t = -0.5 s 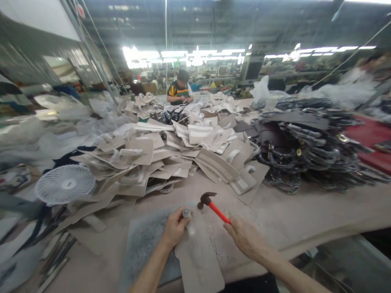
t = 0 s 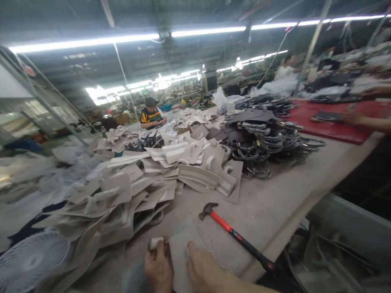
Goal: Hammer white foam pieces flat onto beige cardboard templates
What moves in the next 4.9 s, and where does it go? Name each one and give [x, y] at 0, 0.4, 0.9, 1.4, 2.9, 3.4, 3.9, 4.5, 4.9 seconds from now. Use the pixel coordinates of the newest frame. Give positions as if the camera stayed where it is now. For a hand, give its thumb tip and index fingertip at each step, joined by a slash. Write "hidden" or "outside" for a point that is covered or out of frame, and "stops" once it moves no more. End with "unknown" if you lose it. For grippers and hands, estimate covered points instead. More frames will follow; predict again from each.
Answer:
red and black claw hammer: [233, 234] [233, 234] [233, 234] [233, 234] [232, 236] [210, 230] [218, 229] [229, 229] [229, 229]
cylindrical metal punch: [156, 243] [161, 241] [166, 239] [147, 249] [175, 232] [179, 234] [179, 232] [173, 231] [155, 228]
beige panel with wrapped handle: [197, 177] [197, 177] [194, 179] [192, 254] [193, 271] [193, 271] [193, 271] [192, 275] [196, 264]

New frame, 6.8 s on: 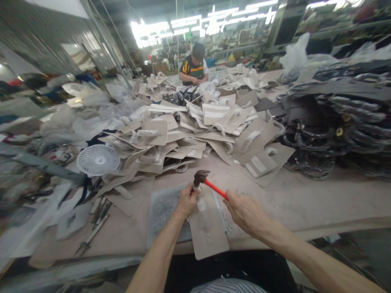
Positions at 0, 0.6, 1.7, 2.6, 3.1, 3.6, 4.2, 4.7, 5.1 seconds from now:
red and black claw hammer: [232, 201] [234, 208] [247, 207] [250, 209] [250, 209] [250, 209] [250, 209] [249, 208] [247, 211]
cylindrical metal punch: [196, 188] [197, 190] [197, 188] [178, 195] [179, 193] [177, 192] [193, 183] [195, 186] [198, 189]
beige panel with wrapped handle: [253, 138] [253, 138] [253, 138] [253, 138] [261, 139] [230, 167] [209, 220] stops
left hand: [198, 191]/[200, 188] [198, 191]/[200, 187] [200, 191]/[201, 187] [183, 195]/[183, 194] [184, 194]/[182, 192] [184, 191]/[181, 190] [198, 184]/[195, 181] [199, 187]/[198, 184] [201, 191]/[201, 187]
right hand: [228, 196]/[230, 201] [225, 205]/[228, 209] [229, 201]/[232, 195] unknown

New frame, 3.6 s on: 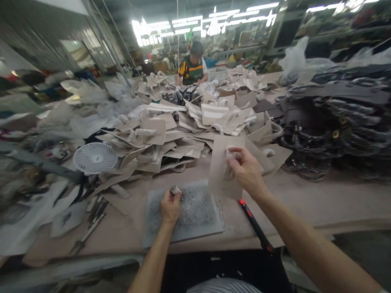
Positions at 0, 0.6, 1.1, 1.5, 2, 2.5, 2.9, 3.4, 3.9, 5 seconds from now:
red and black claw hammer: [247, 210] [247, 210] [246, 208] [243, 210] [246, 180] [240, 206] [247, 207] [247, 207] [247, 207] [227, 198]
cylindrical metal punch: [175, 191] [190, 182] [193, 186] [195, 188] [197, 188] [197, 189] [196, 187] [181, 181] [188, 185] [194, 187]
beige panel with wrapped handle: [227, 167] [205, 219] [206, 221] [206, 221] [206, 221] [206, 221] [207, 222] [206, 216] [203, 219] [204, 219]
left hand: [181, 191]/[179, 190] [195, 184]/[193, 181] [197, 187]/[196, 184] [198, 191]/[199, 186] [199, 191]/[201, 189] [199, 192]/[202, 189] [200, 190]/[199, 185] [186, 184]/[184, 179] [193, 186]/[192, 184] [195, 190]/[197, 187]
right hand: [229, 158]/[227, 151] [201, 208]/[198, 197] [242, 208]/[243, 203] [233, 203]/[237, 207] [235, 182]/[240, 188] [236, 205]/[238, 207] [211, 214]/[198, 209] [204, 207]/[202, 204] [192, 211]/[197, 199] [222, 195]/[227, 201]

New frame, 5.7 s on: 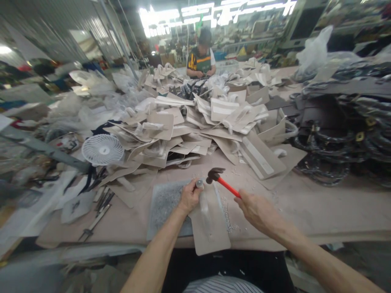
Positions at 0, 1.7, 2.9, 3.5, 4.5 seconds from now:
red and black claw hammer: [244, 199] [256, 210] [256, 210] [256, 210] [242, 189]
cylindrical metal punch: [200, 185] [184, 187] [181, 185] [195, 182] [201, 186]
beige panel with wrapped handle: [286, 160] hidden [210, 210] [208, 216] [210, 219]
left hand: [201, 188]/[203, 185] [189, 188]/[185, 185] [187, 185]/[184, 182] [199, 183]/[199, 181] [203, 189]/[204, 187]

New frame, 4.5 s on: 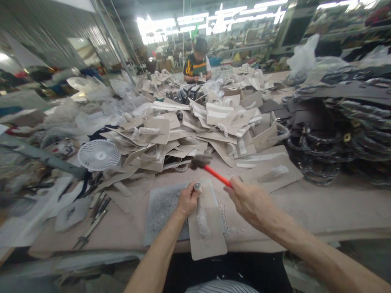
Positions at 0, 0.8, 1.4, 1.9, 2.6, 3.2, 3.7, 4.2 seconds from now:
red and black claw hammer: [236, 189] [247, 209] [248, 210] [248, 210] [246, 213] [243, 175] [239, 196] [238, 198]
cylindrical metal punch: [197, 188] [198, 187] [173, 174] [191, 182] [195, 184] stops
beige panel with wrapped handle: [206, 221] [206, 221] [208, 213] [206, 217] [210, 218] stops
left hand: [199, 191]/[201, 189] [200, 192]/[201, 187] [180, 174]/[177, 170] [196, 183]/[195, 180] [198, 188]/[199, 184] stops
right hand: [228, 187]/[233, 193] [233, 207]/[228, 198] [202, 199]/[204, 191] [198, 203]/[202, 192] [240, 208]/[242, 210] [229, 176]/[234, 182] [231, 192]/[234, 198] [231, 199]/[233, 202]

